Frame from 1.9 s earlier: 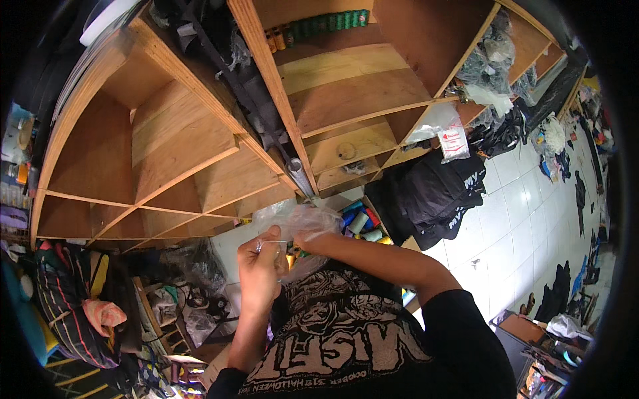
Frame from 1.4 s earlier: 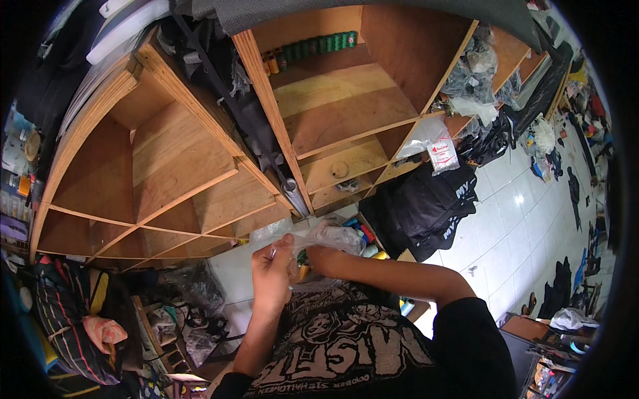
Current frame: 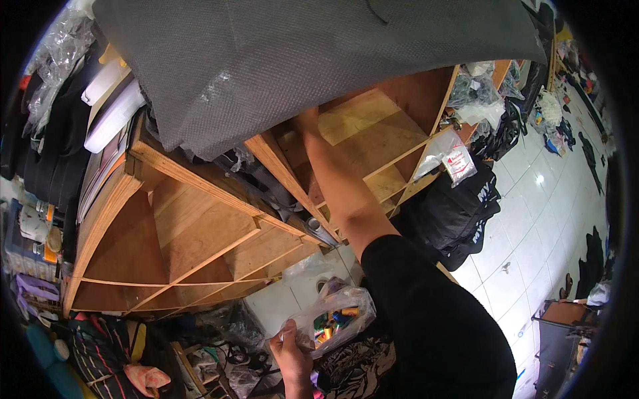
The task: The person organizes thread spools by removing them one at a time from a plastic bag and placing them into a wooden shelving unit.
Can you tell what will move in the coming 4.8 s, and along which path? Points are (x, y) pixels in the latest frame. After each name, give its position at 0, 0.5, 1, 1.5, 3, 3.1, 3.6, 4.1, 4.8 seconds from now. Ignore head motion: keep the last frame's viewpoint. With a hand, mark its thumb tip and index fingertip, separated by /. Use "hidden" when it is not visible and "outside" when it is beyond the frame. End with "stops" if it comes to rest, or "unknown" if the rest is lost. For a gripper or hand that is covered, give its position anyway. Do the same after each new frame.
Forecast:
clear plastic bag of spools: (335, 319) (326, 318) (330, 313) (347, 306) (351, 303) (350, 302) (347, 292) (340, 294) (333, 294)
yellow thread spool: hidden hidden hidden hidden (353, 272) (351, 273) (350, 151) (308, 91) (303, 98)
green thread spool: hidden hidden hidden hidden (321, 295) (317, 297) (302, 295) (296, 307) (285, 305)
left hand: (291, 323)/(298, 334) (282, 325)/(286, 339) (282, 313)/(287, 327) (322, 302)/(323, 313) (341, 289)/(331, 281) (339, 290)/(330, 283) (317, 291)/(319, 295) (301, 309)/(305, 315) (296, 304)/(298, 311)
right hand: (294, 95)/(296, 91) (294, 93)/(302, 97) (343, 270)/(332, 269) (339, 292)/(333, 285) (329, 286)/(325, 271) (327, 287)/(324, 272) (346, 139)/(343, 139) (309, 89)/(313, 80) (307, 102)/(312, 98)

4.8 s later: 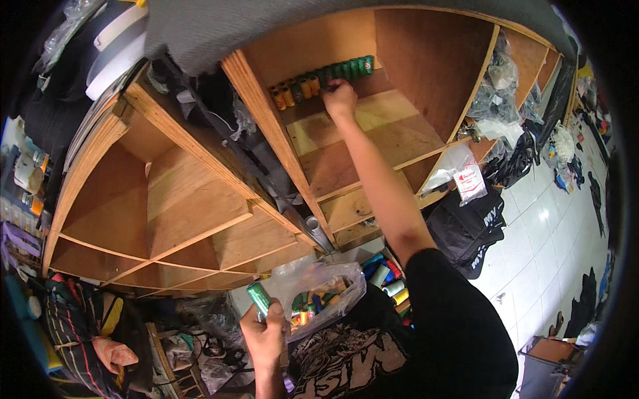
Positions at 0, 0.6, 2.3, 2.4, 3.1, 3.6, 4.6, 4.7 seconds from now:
clear plastic bag of spools: (319, 297) (332, 310) (337, 292) (338, 296) (343, 300) (335, 307) (344, 318) (344, 320)
green thread spool: (262, 299) (304, 279) hidden hidden (326, 82) stops
left hand: (277, 303)/(279, 311) (316, 291)/(310, 293) (304, 292)/(299, 298) (303, 292)/(300, 299) (305, 290)/(309, 307) (322, 287)/(324, 302) (311, 281)/(322, 288) (316, 287)/(331, 290)
right hand: (320, 93)/(326, 90) (313, 278)/(312, 261) (341, 100)/(340, 90) (344, 101)/(345, 93) (328, 317)/(321, 308) (315, 325)/(308, 321) (360, 316)/(336, 288) (355, 313)/(334, 285)

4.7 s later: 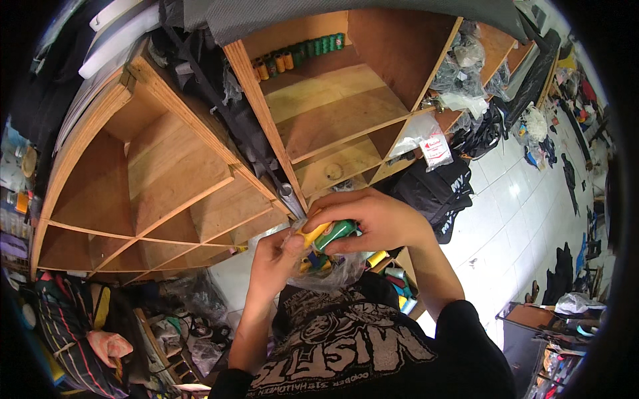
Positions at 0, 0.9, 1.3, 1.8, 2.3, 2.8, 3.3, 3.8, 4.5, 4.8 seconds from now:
clear plastic bag of spools: (326, 264) (314, 251) (302, 249) (298, 248) (309, 249) (346, 258) (329, 254) (300, 249) stops
yellow thread spool: (313, 233) (273, 228) (255, 239) (250, 240) (268, 227) (345, 180) (329, 58) (314, 59) (312, 55) (311, 53)
green thread spool: (335, 234) (334, 81) (313, 52) (304, 56) stops
left hand: (298, 233)/(310, 239) (263, 237)/(272, 256) (245, 248)/(258, 260) (242, 248)/(256, 259) (261, 238)/(271, 255) (314, 240)/(312, 247) (290, 238)/(295, 256) (262, 251)/(274, 268) (268, 250)/(278, 267) (263, 242)/(272, 264)
right hand: (335, 253)/(314, 228) (333, 82)/(334, 73) (306, 56)/(315, 48) (305, 60)/(313, 52) (306, 211)/(294, 198) (354, 183)/(349, 170) (328, 58)/(335, 52) (312, 55)/(319, 45) (319, 45)/(327, 37) (323, 103)/(316, 105)

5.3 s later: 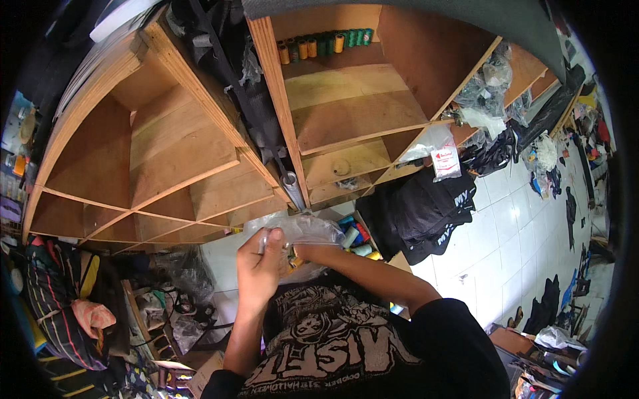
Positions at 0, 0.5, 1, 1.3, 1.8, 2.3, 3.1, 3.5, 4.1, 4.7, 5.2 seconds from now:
clear plastic bag of spools: (305, 242) (308, 251) (305, 244) (308, 245) (316, 238) (324, 233) (306, 244) (302, 245) (305, 246) (299, 244) (293, 244)
yellow thread spool: hidden hidden hidden hidden (295, 252) (385, 79) (346, 43) stops
blue thread spool: hidden hidden hidden hidden (309, 244) (393, 95) (365, 58) (359, 50) (357, 42) stops
left hand: (279, 231)/(282, 254) (282, 229)/(286, 247) (291, 223)/(294, 238) (288, 226)/(291, 241) (273, 213)/(278, 230) (265, 210)/(273, 227) (248, 238)/(256, 252) (248, 239)/(256, 252) (250, 237)/(258, 250) (245, 236)/(254, 249) (244, 235)/(251, 247)
right hand: (283, 252)/(278, 246) (285, 272)/(281, 270) (289, 273)/(287, 269) (287, 276)/(284, 271) (309, 257)/(296, 241) (385, 88)/(378, 77) (344, 46)/(352, 41) (348, 44)/(364, 43) (351, 37)/(359, 33) (356, 44)/(359, 38) (368, 52)/(375, 48)

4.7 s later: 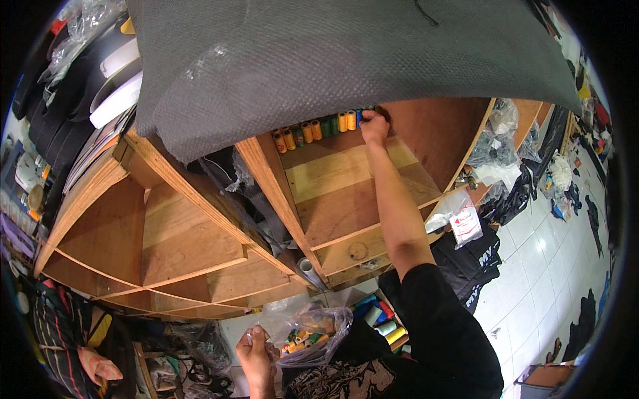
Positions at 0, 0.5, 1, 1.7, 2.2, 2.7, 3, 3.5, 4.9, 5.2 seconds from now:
clear plastic bag of spools: (312, 336) (305, 338) (293, 354) (284, 355) (291, 353) (293, 341) (304, 340) (298, 337) (304, 334) (297, 337)
yellow thread spool: hidden hidden hidden hidden hidden (304, 337) (334, 195) (326, 198) stops
green thread spool: hidden hidden hidden hidden hidden (327, 307) (344, 182) (339, 188) (376, 112) (365, 112)
green thread spool: hidden hidden hidden hidden hidden (373, 336) (365, 203) (376, 186) stops
left hand: (256, 327)/(265, 340) (254, 328)/(262, 339) (253, 331)/(264, 347) (261, 322)/(274, 337) (265, 318)/(274, 334) (252, 307)/(262, 321) (257, 307)/(265, 318) (248, 309)/(255, 322) (246, 318)/(256, 333) (239, 326)/(251, 340)
right hand: (362, 118)/(364, 111) (375, 125)/(380, 119) (299, 355)/(293, 348) (282, 369)/(282, 364) (287, 360)/(292, 354) (330, 345)/(315, 319) (346, 200)/(343, 189) (358, 158)/(365, 158) (373, 116)/(380, 111) (363, 117)/(371, 110)

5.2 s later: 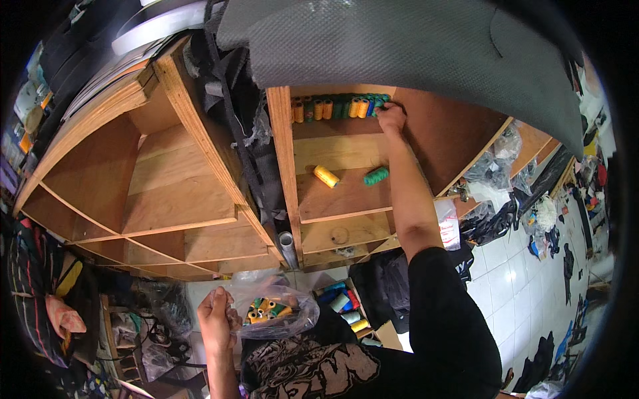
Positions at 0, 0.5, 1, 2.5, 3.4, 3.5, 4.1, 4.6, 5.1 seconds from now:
clear plastic bag of spools: (275, 308) (276, 312) (285, 315) (285, 310) (264, 318) (263, 317) (275, 318) (291, 321) (313, 320)
yellow thread spool: (326, 177) (326, 177) (395, 120) hidden hidden hidden hidden (387, 120) (387, 120)
left hand: (218, 288)/(228, 304) (218, 289)/(228, 305) (227, 290)/(235, 306) (233, 285)/(241, 301) (212, 301)/(222, 316) (213, 300)/(223, 314) (227, 297)/(235, 312) (255, 288)/(262, 303) (307, 279)/(313, 292)
right hand: (376, 109)/(385, 105) (333, 147)/(344, 146) (388, 121)/(392, 119) (397, 140)/(403, 124) (402, 126)/(409, 120) (403, 126)/(410, 121) (394, 136)/(393, 130) (274, 314)/(273, 311) (266, 313)/(267, 313)

